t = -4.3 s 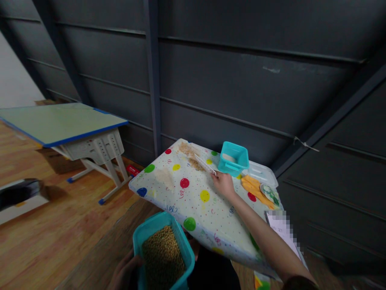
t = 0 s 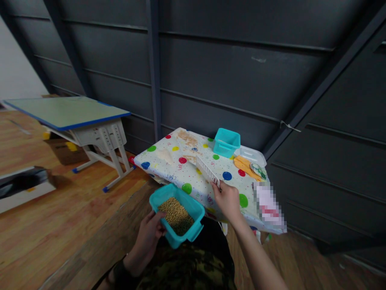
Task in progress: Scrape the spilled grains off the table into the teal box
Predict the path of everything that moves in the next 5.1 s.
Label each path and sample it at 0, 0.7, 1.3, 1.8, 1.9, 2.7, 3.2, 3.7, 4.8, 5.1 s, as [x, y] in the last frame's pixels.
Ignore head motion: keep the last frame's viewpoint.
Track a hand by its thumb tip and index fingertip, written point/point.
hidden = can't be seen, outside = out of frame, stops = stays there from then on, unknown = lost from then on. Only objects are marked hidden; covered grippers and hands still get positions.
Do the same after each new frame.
teal box of soybeans: [179, 219] [178, 212] [177, 210] [177, 210] [177, 211] [180, 212] [181, 213] [181, 212] [178, 211] [178, 211]
white slotted plastic tray: [206, 171] [198, 175] [201, 155] [201, 156] [202, 159] [205, 166] [214, 174] [204, 187] [202, 183] [202, 166]
small pile of tan grains: [190, 159] [190, 159] [190, 159] [191, 158] [192, 160] [191, 164] [186, 166] stops
right hand: [213, 182]/[212, 186] [205, 182]/[207, 194] [213, 162]/[211, 164] [212, 161]/[211, 164] [211, 162]/[211, 166] [213, 169]/[212, 170] [225, 180]/[222, 180] [217, 198]/[211, 196] [214, 191]/[211, 190] [211, 174]/[211, 178]

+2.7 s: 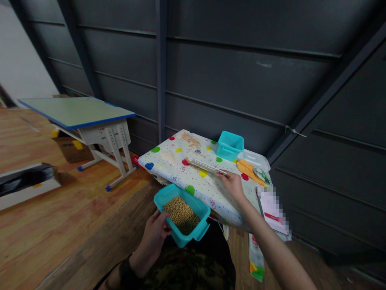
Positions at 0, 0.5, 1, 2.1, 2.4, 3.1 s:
white slotted plastic tray: [207, 168] [216, 177] [207, 190] [205, 186] [205, 168] [201, 169]
right hand: [216, 172]/[215, 173] [228, 184]/[225, 183] [220, 202]/[214, 199] [216, 194]/[213, 193] [214, 177]/[213, 181] [210, 174]/[209, 181]

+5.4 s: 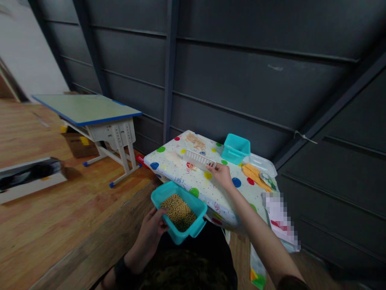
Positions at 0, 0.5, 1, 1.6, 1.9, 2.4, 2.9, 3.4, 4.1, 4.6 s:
white slotted plastic tray: [198, 160] [201, 163] [199, 164] [201, 168] [204, 171] [214, 179] [216, 193] [214, 196] [212, 183] [212, 195]
small pile of tan grains: [191, 168] [192, 169] [191, 171] [192, 173] [193, 176] stops
right hand: [206, 163]/[214, 173] [210, 169]/[214, 177] [207, 168]/[212, 177] [209, 171]/[215, 180] [212, 174]/[217, 184] [221, 185]/[225, 197] [224, 200]/[226, 212] [223, 203]/[225, 215] [220, 190]/[223, 204] [220, 203]/[222, 216]

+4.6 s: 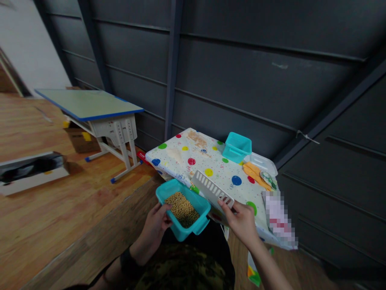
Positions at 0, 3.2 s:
white slotted plastic tray: [212, 191] [209, 152]
right hand: [220, 199]/[222, 212] [216, 154]/[221, 163]

